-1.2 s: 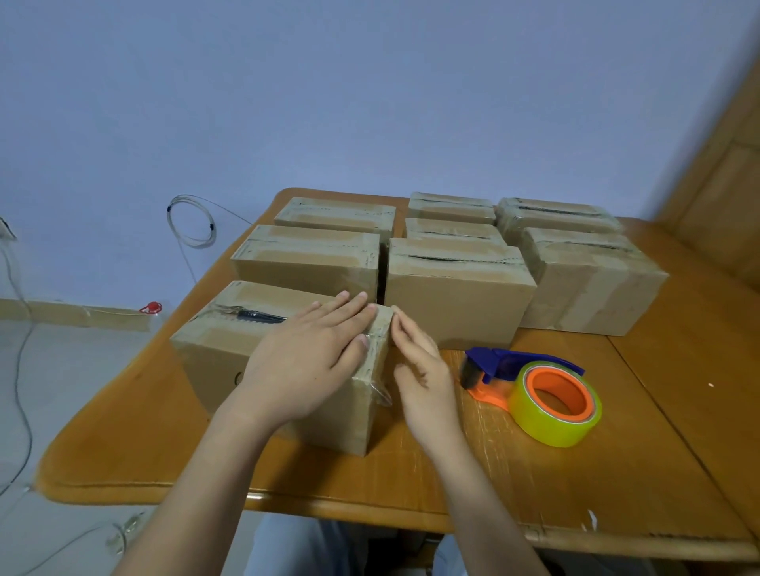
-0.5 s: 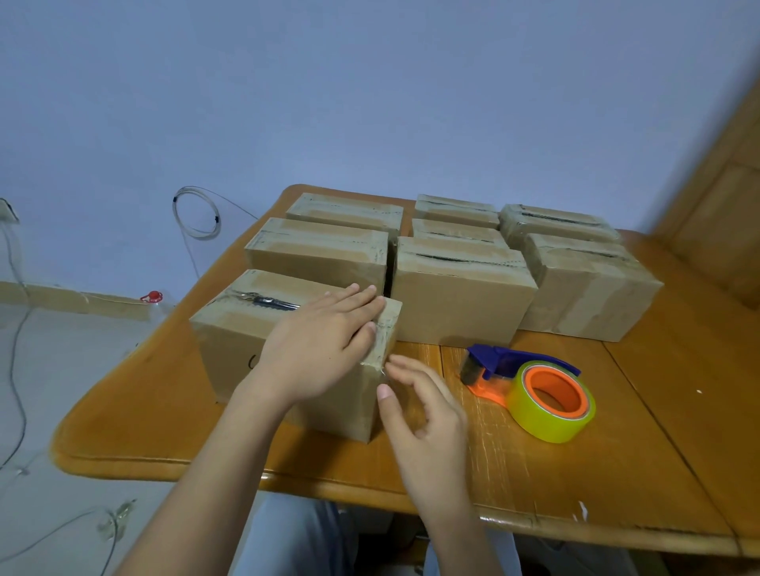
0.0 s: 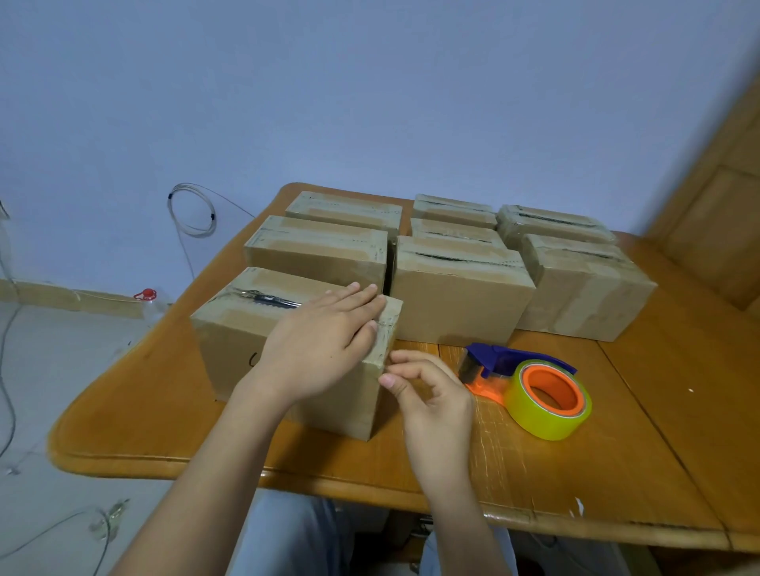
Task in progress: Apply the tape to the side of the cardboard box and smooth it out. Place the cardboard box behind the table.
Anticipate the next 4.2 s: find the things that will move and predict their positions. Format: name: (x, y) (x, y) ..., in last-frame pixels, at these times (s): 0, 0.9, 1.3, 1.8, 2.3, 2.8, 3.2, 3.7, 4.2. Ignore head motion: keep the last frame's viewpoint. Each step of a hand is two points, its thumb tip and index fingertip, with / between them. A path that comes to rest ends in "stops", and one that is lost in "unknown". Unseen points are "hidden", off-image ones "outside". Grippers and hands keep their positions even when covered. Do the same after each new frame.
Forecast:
cardboard box marked 1-3: (296, 349) (296, 348) (296, 349) (304, 366) (346, 362) (369, 317) (367, 121) (363, 83) (363, 153)
left hand: (376, 317)/(390, 284) (379, 318)/(391, 284) (381, 319)/(391, 286) (375, 366)/(373, 294) (396, 385)/(395, 299) (410, 317)/(421, 238) (409, 106)/(420, 30) (390, 79)/(397, 27) (379, 155)/(386, 124)
right hand: (381, 375)/(380, 373) (387, 357)/(415, 284) (395, 366)/(396, 329) (371, 371)/(381, 310) (409, 371)/(416, 313) (443, 316)/(445, 256) (452, 115)/(454, 52) (424, 79)/(416, 42) (400, 157)/(401, 136)

